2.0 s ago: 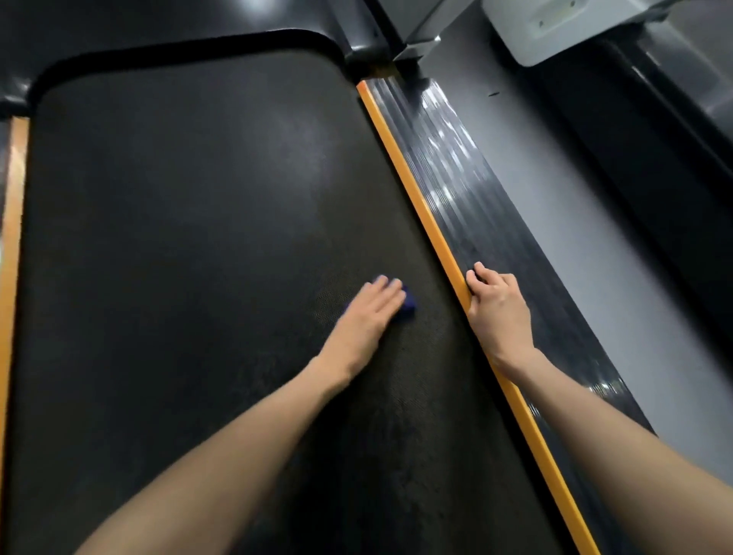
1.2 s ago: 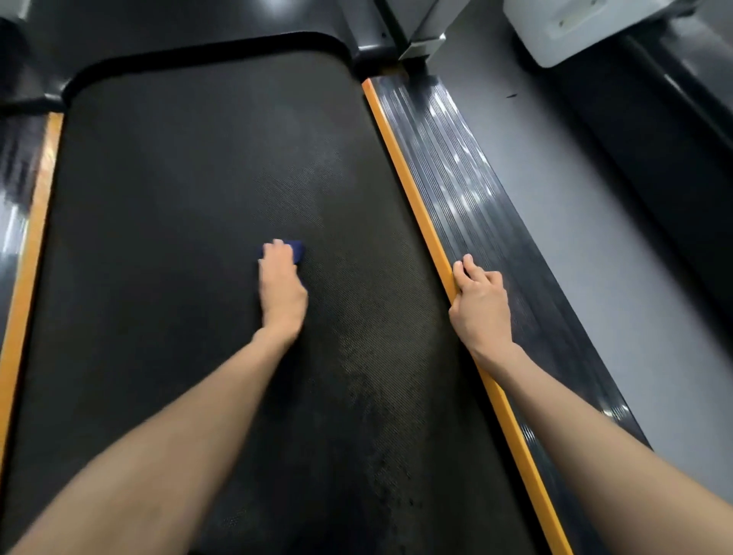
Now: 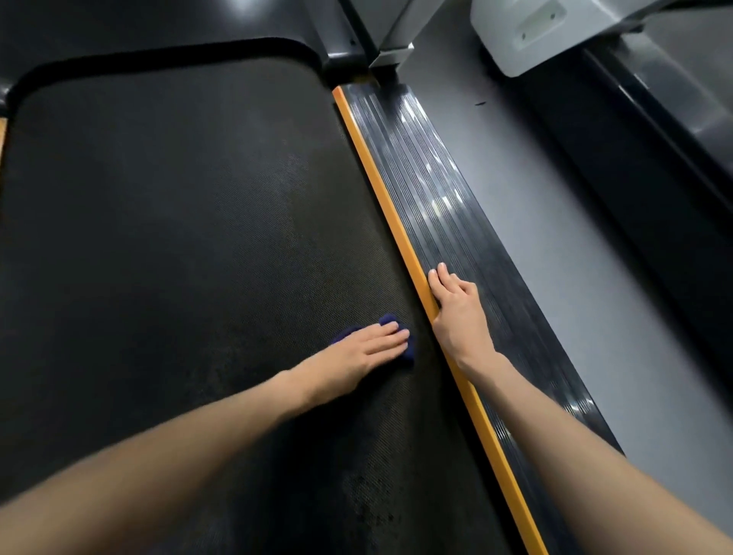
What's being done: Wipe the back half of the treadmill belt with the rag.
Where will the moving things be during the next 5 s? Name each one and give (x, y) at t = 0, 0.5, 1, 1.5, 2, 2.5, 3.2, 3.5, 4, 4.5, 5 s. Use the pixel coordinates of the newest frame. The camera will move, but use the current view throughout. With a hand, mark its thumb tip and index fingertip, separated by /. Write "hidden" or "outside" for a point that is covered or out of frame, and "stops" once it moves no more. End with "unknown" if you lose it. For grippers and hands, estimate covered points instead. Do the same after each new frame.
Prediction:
blue rag: (387, 336) (396, 337) (392, 324) (391, 336) (327, 308) (109, 437) (48, 472) (3, 482) outside outside outside
left hand: (373, 355)/(407, 339) (374, 337)/(400, 326) (369, 328)/(392, 315) (368, 369)/(390, 335) (262, 345)/(268, 314) outside outside outside outside outside outside
right hand: (441, 306)/(435, 263) (443, 305)/(436, 261) (440, 309)/(435, 262) (424, 306)/(435, 260) (301, 325)/(324, 296) (153, 446)/(88, 431) (96, 458)/(40, 466) (72, 495)/outside (38, 539)/outside outside outside

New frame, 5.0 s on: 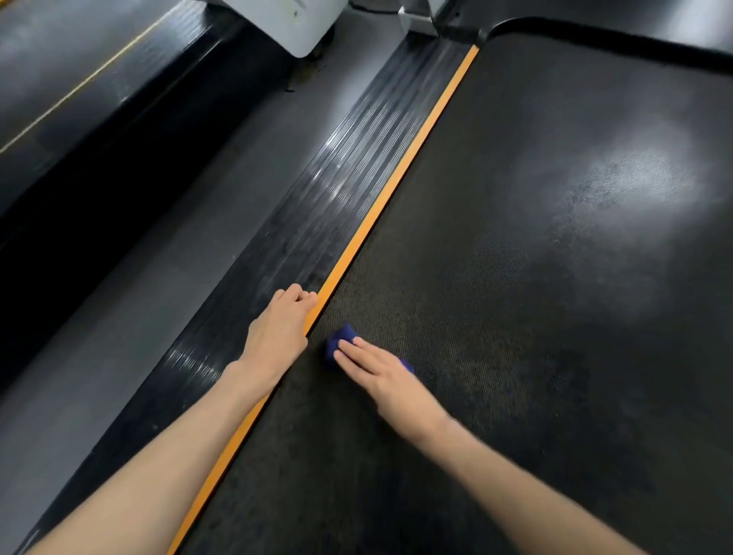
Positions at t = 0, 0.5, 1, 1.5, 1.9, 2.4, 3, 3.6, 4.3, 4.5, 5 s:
blue rag: (344, 346) (337, 364) (364, 327) (401, 250) (389, 244) (399, 258) (383, 342) (373, 382) (472, 305) (301, 384) (311, 370)
left hand: (295, 323)/(313, 290) (298, 337)/(312, 286) (282, 343)/(309, 291) (288, 350)/(312, 291) (288, 338)/(310, 286) (295, 336)/(310, 289) (315, 333)/(312, 286) (319, 344)/(311, 292) (269, 351)/(290, 310) (267, 353)/(289, 315) (274, 337)/(292, 323)
right hand: (377, 376)/(344, 348) (362, 379)/(338, 360) (389, 343)/(366, 328) (420, 264)/(405, 241) (409, 256)/(389, 236) (417, 275)/(401, 253) (409, 385)/(386, 340) (402, 406)/(374, 378) (477, 351)/(479, 300) (343, 411)/(299, 384) (348, 386)/(319, 369)

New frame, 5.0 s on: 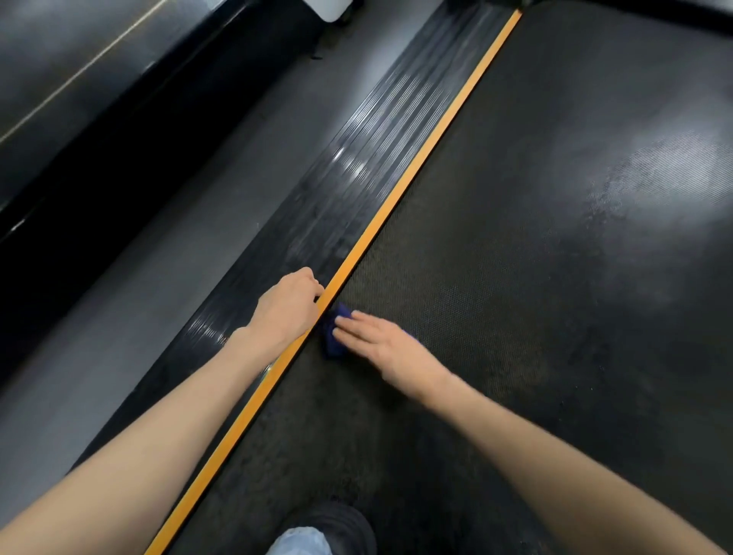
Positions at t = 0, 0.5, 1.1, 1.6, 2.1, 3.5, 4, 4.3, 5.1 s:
blue rag: (338, 328) (363, 308) (419, 226) (412, 263) (476, 254) (333, 360) (348, 325) (421, 226) (402, 240)
left hand: (304, 295)/(320, 284) (315, 306)/(336, 265) (303, 301)/(335, 264) (316, 289)/(334, 262) (353, 293)/(357, 248) (333, 289)/(352, 232) (332, 293)/(349, 238) (312, 303)/(327, 265) (313, 307)/(329, 263)
right hand: (373, 346)/(344, 329) (384, 312)/(367, 305) (442, 237)/(426, 217) (440, 290)/(415, 265) (482, 292)/(481, 246) (353, 377)/(328, 358) (368, 352)/(344, 326) (438, 251)/(432, 213) (439, 256)/(405, 223)

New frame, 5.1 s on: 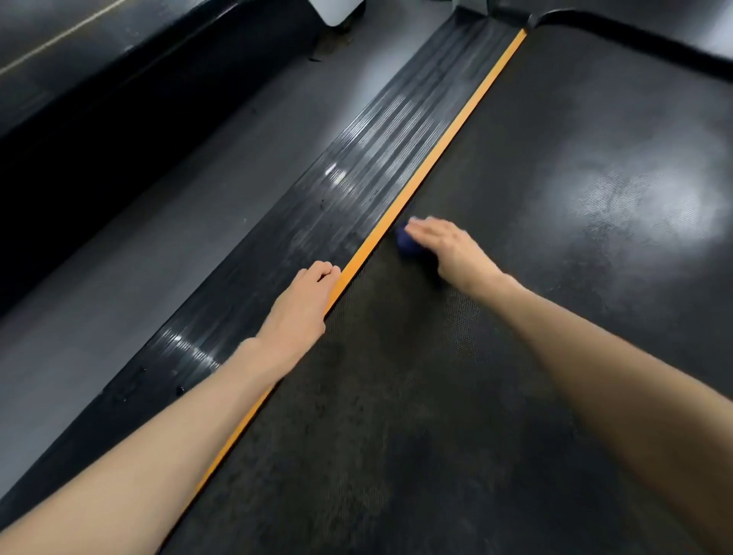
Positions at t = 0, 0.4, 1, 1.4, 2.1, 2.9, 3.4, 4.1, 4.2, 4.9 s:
blue rag: (411, 239) (348, 343) (392, 294) (409, 305) (320, 401) (532, 339) (509, 343) (387, 404) (434, 358) (366, 438)
left hand: (317, 304)/(337, 257) (288, 343)/(306, 307) (273, 347)/(297, 315) (274, 360)/(298, 324) (290, 353)/(299, 324) (282, 352)/(291, 345) (283, 358)/(295, 328) (284, 355)/(296, 319) (283, 355)/(298, 317) (286, 360)/(298, 324)
right hand: (449, 258)/(416, 222) (378, 354)/(351, 339) (402, 313)/(394, 285) (419, 325)/(408, 296) (334, 438)/(302, 400) (540, 393)/(536, 340) (513, 396)/(510, 341) (404, 443)/(380, 407) (448, 379)/(434, 346) (404, 460)/(367, 435)

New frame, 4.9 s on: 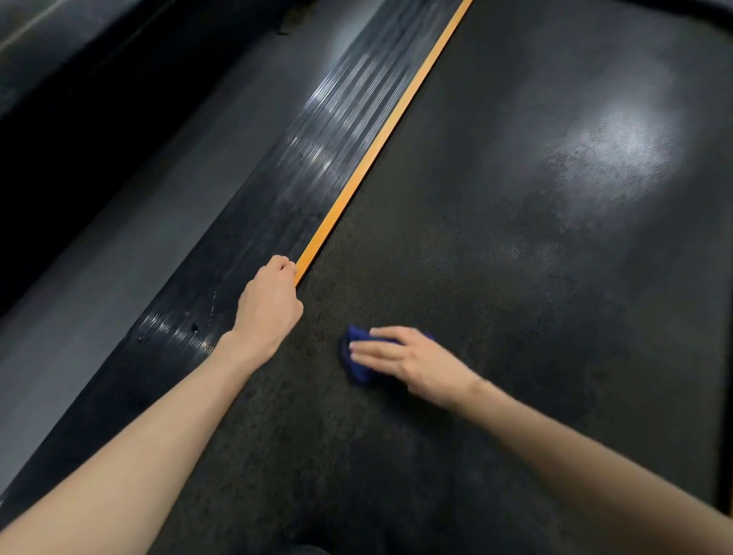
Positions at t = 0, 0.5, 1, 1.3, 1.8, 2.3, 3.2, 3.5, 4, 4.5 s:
blue rag: (361, 354) (311, 330) (312, 297) (378, 242) (381, 242) (382, 242) (323, 273) (378, 209) (386, 246) (327, 299)
left hand: (284, 294)/(291, 265) (280, 293)/(290, 256) (278, 289)/(290, 263) (271, 299)/(290, 258) (282, 317)/(291, 253) (267, 308)/(300, 251) (284, 268)/(293, 251) (270, 286)/(295, 242) (263, 307)/(283, 273) (260, 303)/(279, 283)
right hand: (395, 367)/(362, 352) (346, 334)/(310, 325) (350, 316)/(309, 291) (405, 268)/(378, 226) (401, 268)/(377, 228) (397, 262)/(378, 227) (346, 296)/(318, 279) (383, 234)/(372, 202) (392, 281)/(383, 239) (333, 333)/(312, 304)

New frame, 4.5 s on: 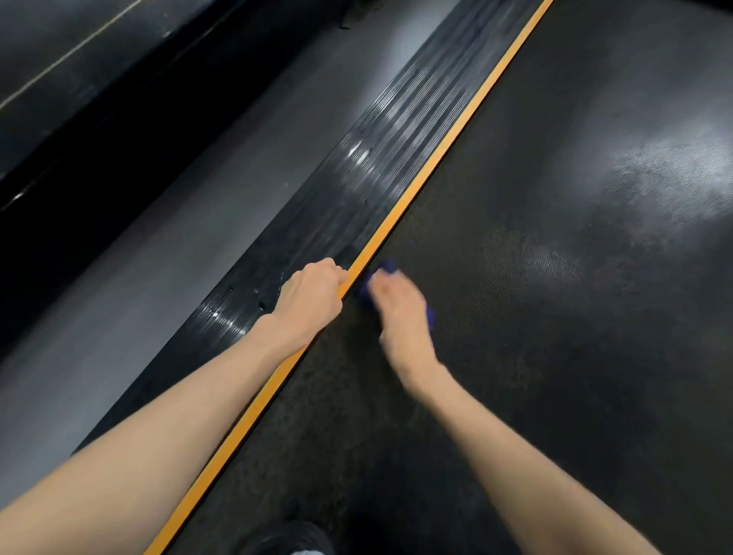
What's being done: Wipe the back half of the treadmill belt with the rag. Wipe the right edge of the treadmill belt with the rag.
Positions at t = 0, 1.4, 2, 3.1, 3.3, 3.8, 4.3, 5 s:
blue rag: (386, 291) (561, 350) (566, 307) (696, 286) outside (723, 292) outside outside
left hand: (326, 287)/(343, 270) (505, 280)/(522, 256) (551, 261)/(573, 240) (638, 273)/(673, 254) (723, 287)/outside outside outside outside
right hand: (389, 325)/(370, 294) (564, 395)/(540, 332) (553, 321)/(555, 282) (689, 327)/(698, 275) outside outside outside outside

